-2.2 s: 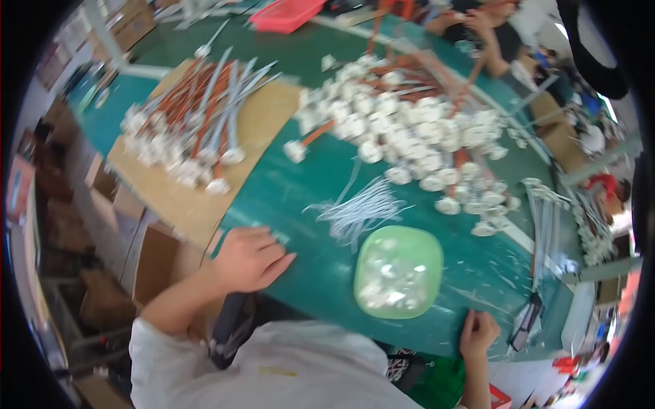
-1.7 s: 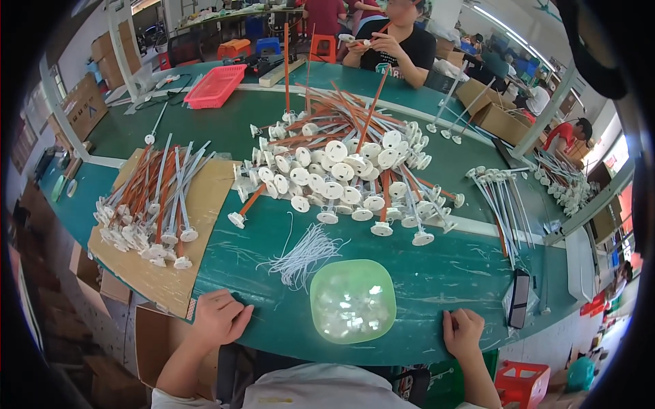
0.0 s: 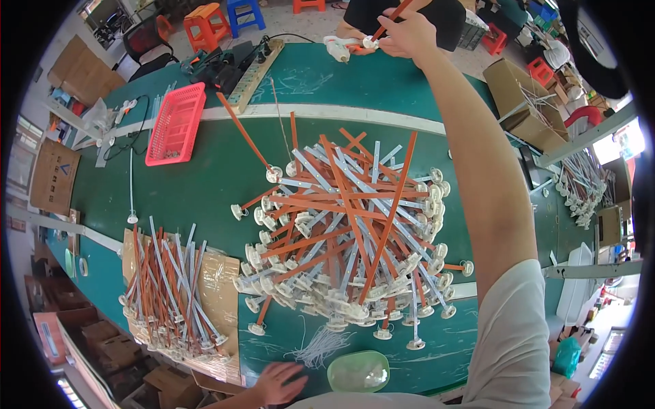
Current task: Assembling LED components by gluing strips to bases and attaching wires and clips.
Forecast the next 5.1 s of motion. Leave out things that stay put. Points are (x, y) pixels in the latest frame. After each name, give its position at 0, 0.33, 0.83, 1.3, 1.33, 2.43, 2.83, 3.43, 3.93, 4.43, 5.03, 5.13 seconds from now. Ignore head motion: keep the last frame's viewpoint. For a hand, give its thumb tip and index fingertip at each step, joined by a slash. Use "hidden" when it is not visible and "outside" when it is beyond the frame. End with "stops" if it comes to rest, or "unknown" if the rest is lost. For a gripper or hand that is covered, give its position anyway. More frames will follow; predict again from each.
LED strip with round white base: (388, 22) (392, 32) (394, 69) (386, 64) (384, 62) (298, 40) (301, 43) (272, 46) (278, 57) (306, 65) (304, 80) (305, 81)
white hot glue gun: (339, 47) (339, 47) (339, 47) (339, 47) (339, 47) (339, 47) (345, 65) (357, 33) (352, 48) (349, 76) (338, 96) (336, 97)
left hand: (304, 388)/(310, 379) (303, 267)/(308, 257) (383, 120)/(360, 85) (368, 120)/(353, 86) (367, 117)/(352, 86) (296, 75)/(303, 72) (299, 74)/(304, 70) (276, 78)/(287, 70) (279, 87)/(296, 76) (292, 91)/(303, 89) (293, 106)/(303, 101) (294, 106)/(304, 101)
right hand: (384, 24)/(400, 13) (404, 22)/(410, 32) (478, 49)/(475, 52) (471, 44)/(465, 41) (466, 40)/(460, 38) (378, 63)/(368, 47) (368, 73)/(362, 57) (374, 57)/(369, 45) (356, 74)/(346, 73) (348, 100)/(347, 103) (341, 119)/(342, 120) (340, 121)/(342, 121)

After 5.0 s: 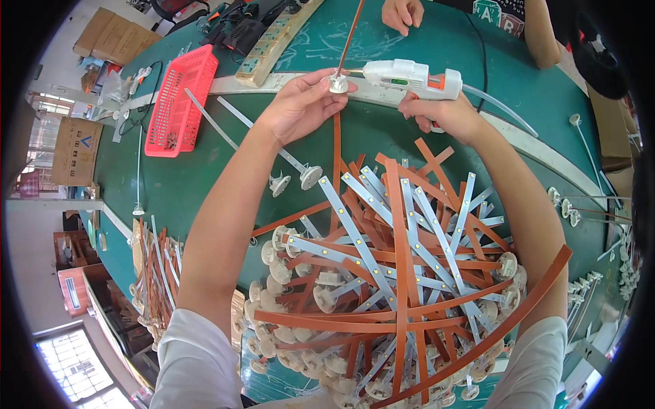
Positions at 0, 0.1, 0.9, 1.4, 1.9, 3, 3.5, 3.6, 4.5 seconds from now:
LED strip with round white base: (350, 39) (352, 40) (352, 41) (354, 42) (357, 42) (355, 41) (360, 29) (361, 29) (360, 37)
white hot glue gun: (411, 79) (407, 82) (405, 86) (405, 89) (406, 89) (409, 89) (406, 87) (404, 87) (414, 95)
left hand: (331, 79)/(349, 71) (331, 80)/(350, 72) (334, 80)/(351, 72) (334, 80)/(354, 73) (335, 80)/(354, 73) (336, 82)/(354, 75) (336, 79)/(320, 60) (341, 80)/(324, 60) (350, 83)/(354, 66)

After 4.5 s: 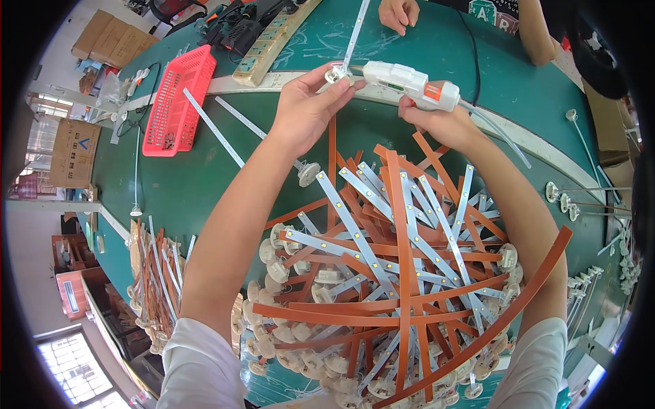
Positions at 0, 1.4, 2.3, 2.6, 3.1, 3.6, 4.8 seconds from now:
LED strip with round white base: (355, 35) (341, 32) (356, 38) (359, 39) (358, 37) (359, 39) (362, 41)
white hot glue gun: (409, 83) (421, 73) (402, 82) (400, 80) (403, 80) (401, 80) (398, 82)
left hand: (346, 80)/(350, 64) (329, 71)/(311, 63) (351, 82)/(322, 73) (352, 82)/(324, 72) (349, 82)/(321, 73) (349, 84)/(322, 74) (347, 88)/(321, 75)
right hand: (406, 112)/(408, 112) (418, 98)/(424, 98) (404, 110)/(414, 97) (406, 105)/(416, 92) (405, 108)/(419, 94) (405, 108)/(414, 97) (401, 115)/(406, 106)

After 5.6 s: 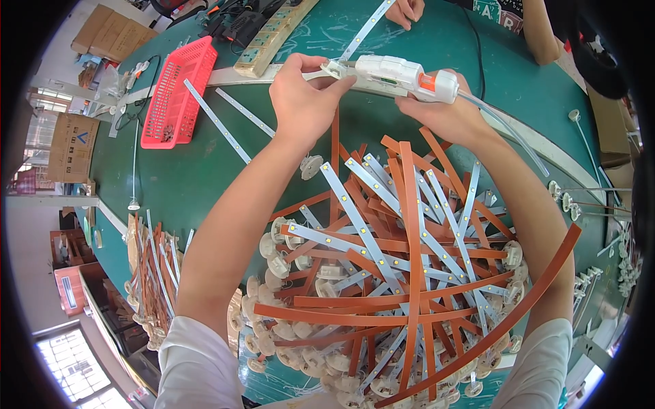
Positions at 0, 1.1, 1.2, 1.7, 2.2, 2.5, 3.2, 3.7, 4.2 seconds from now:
LED strip with round white base: (363, 33) (354, 28) (357, 28) (369, 25) (357, 19) (437, 20) (584, 69) (597, 66) hidden
white hot glue gun: (404, 76) (383, 84) (385, 83) (392, 70) (410, 73) (528, 52) stops
left hand: (353, 80)/(324, 65) (349, 77)/(320, 66) (348, 78)/(321, 66) (349, 76)/(325, 61) (331, 78)/(304, 65) (350, 92)/(330, 59) (465, 120)/(454, 61) (479, 128)/(475, 55) (514, 134)/(508, 66)
right hand: (405, 103)/(418, 99) (407, 102)/(413, 97) (407, 102)/(413, 97) (411, 98)/(418, 96) (437, 93)/(430, 73) (455, 90)/(446, 57) (540, 84)/(519, 65) (558, 80)/(533, 62) (593, 100)/(577, 79)

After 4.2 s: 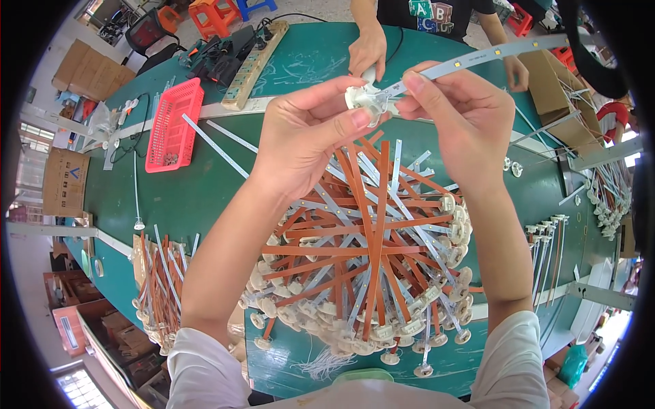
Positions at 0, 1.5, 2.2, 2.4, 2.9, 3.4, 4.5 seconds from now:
LED strip with round white base: (445, 67) (518, 218) (519, 189) (524, 194) (523, 221) (530, 233) (537, 246)
left hand: (366, 112)/(373, 82) (427, 272)/(426, 198) (432, 249)/(435, 177) (439, 250)/(437, 183) (435, 264)/(445, 199) (450, 274)/(451, 208) (461, 289)/(457, 237)
right hand: (413, 80)/(406, 74) (489, 227)/(495, 213) (486, 204)/(487, 194) (498, 200)/(496, 195) (493, 228)/(496, 224) (508, 236)/(508, 238) (513, 249)/(513, 251)

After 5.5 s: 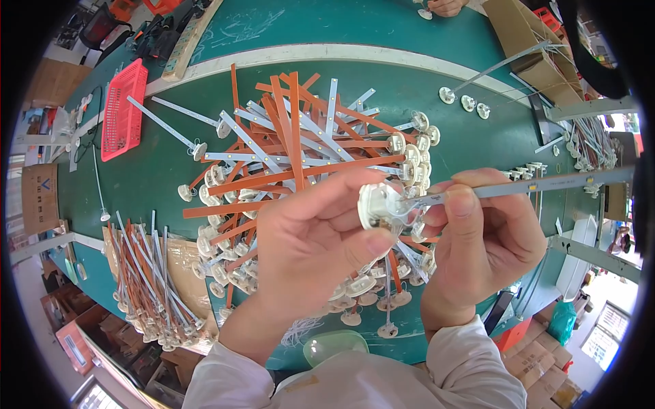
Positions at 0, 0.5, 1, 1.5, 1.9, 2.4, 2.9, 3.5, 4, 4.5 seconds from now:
LED strip with round white base: (491, 190) (488, 209) (481, 189) (472, 193) (464, 201) (474, 240) (474, 235) (470, 219) (463, 211) (457, 204)
left hand: (387, 239)/(386, 170) (389, 256)/(378, 181) (390, 262)/(378, 183) (376, 262)/(374, 179) (373, 266)/(366, 179) (381, 289)/(381, 204) (382, 282)/(376, 200) (374, 284)/(380, 199) (371, 280)/(369, 195) (365, 267)/(369, 194)
right hand: (460, 192)/(461, 190) (429, 213)/(442, 198) (429, 212)/(434, 192) (444, 208)/(449, 205) (431, 217)/(443, 207) (434, 251)/(445, 228) (427, 245)/(441, 229) (432, 228)/(434, 224) (423, 221)/(426, 223) (414, 221)/(420, 219)

